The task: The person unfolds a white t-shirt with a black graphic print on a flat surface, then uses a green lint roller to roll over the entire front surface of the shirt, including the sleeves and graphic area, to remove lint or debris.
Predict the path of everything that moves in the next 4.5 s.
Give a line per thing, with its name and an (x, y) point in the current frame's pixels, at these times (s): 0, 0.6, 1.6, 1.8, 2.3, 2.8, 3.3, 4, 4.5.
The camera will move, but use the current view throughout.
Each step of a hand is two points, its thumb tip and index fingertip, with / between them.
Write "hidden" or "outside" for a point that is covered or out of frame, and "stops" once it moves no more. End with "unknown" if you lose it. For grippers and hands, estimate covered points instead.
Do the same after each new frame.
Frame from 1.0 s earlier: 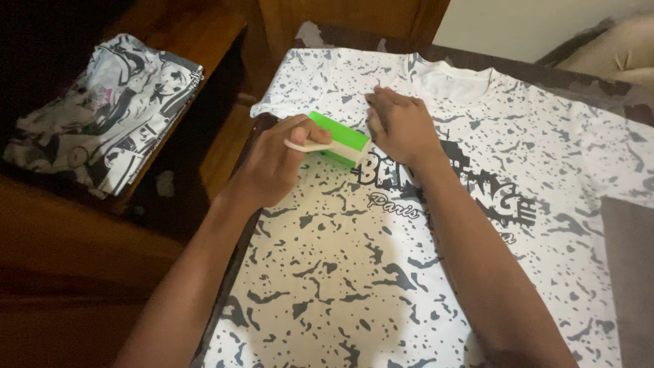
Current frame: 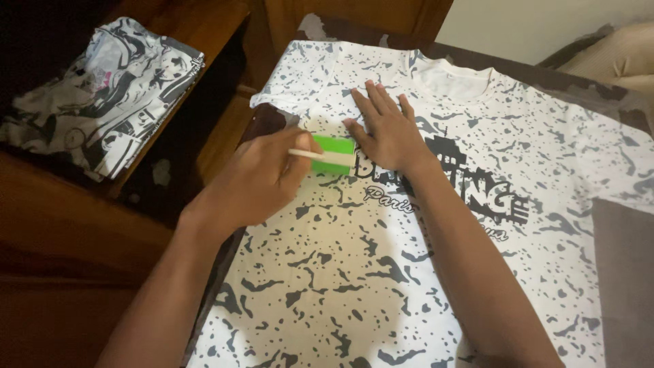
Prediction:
green lint roller: (330, 155) (327, 139) (332, 161) (331, 165) (329, 161) (313, 179) (300, 191) (284, 236) (281, 266)
left hand: (309, 139)/(311, 151) (300, 143)/(312, 135) (292, 208)/(314, 184) (325, 204)/(321, 183) (328, 190)/(328, 180) (310, 206)/(312, 198) (302, 225)/(305, 204) (283, 278)/(291, 258) (270, 325)/(283, 289)
right hand: (348, 122)/(356, 91) (349, 127)/(356, 91) (347, 127)/(355, 93) (347, 127)/(355, 93) (345, 129)/(351, 95) (338, 140)/(333, 108) (337, 139)/(333, 108) (327, 169)/(328, 128) (334, 224)/(327, 175)

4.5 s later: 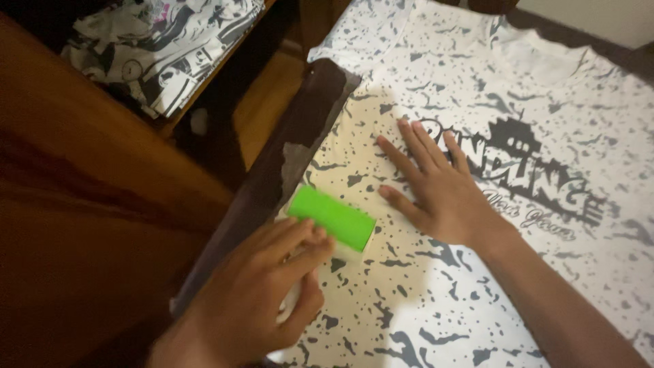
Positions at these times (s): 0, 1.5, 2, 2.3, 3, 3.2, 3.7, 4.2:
green lint roller: (329, 224) (294, 284) (313, 259) (331, 228) (379, 136) (377, 156) (403, 126) (412, 106)
left hand: (312, 279)/(327, 247) (274, 331)/(288, 308) (303, 302)/(312, 278) (326, 260)/(327, 252) (374, 164)/(376, 160) (358, 160)/(360, 162) (388, 127)/(385, 119) (408, 109)/(399, 106)
right hand: (383, 191)/(382, 139) (377, 236)/(374, 150) (428, 191)/(433, 125) (431, 183)/(441, 124) (429, 179)/(443, 121) (430, 179)/(444, 121) (442, 159)/(464, 109) (438, 133)/(456, 92)

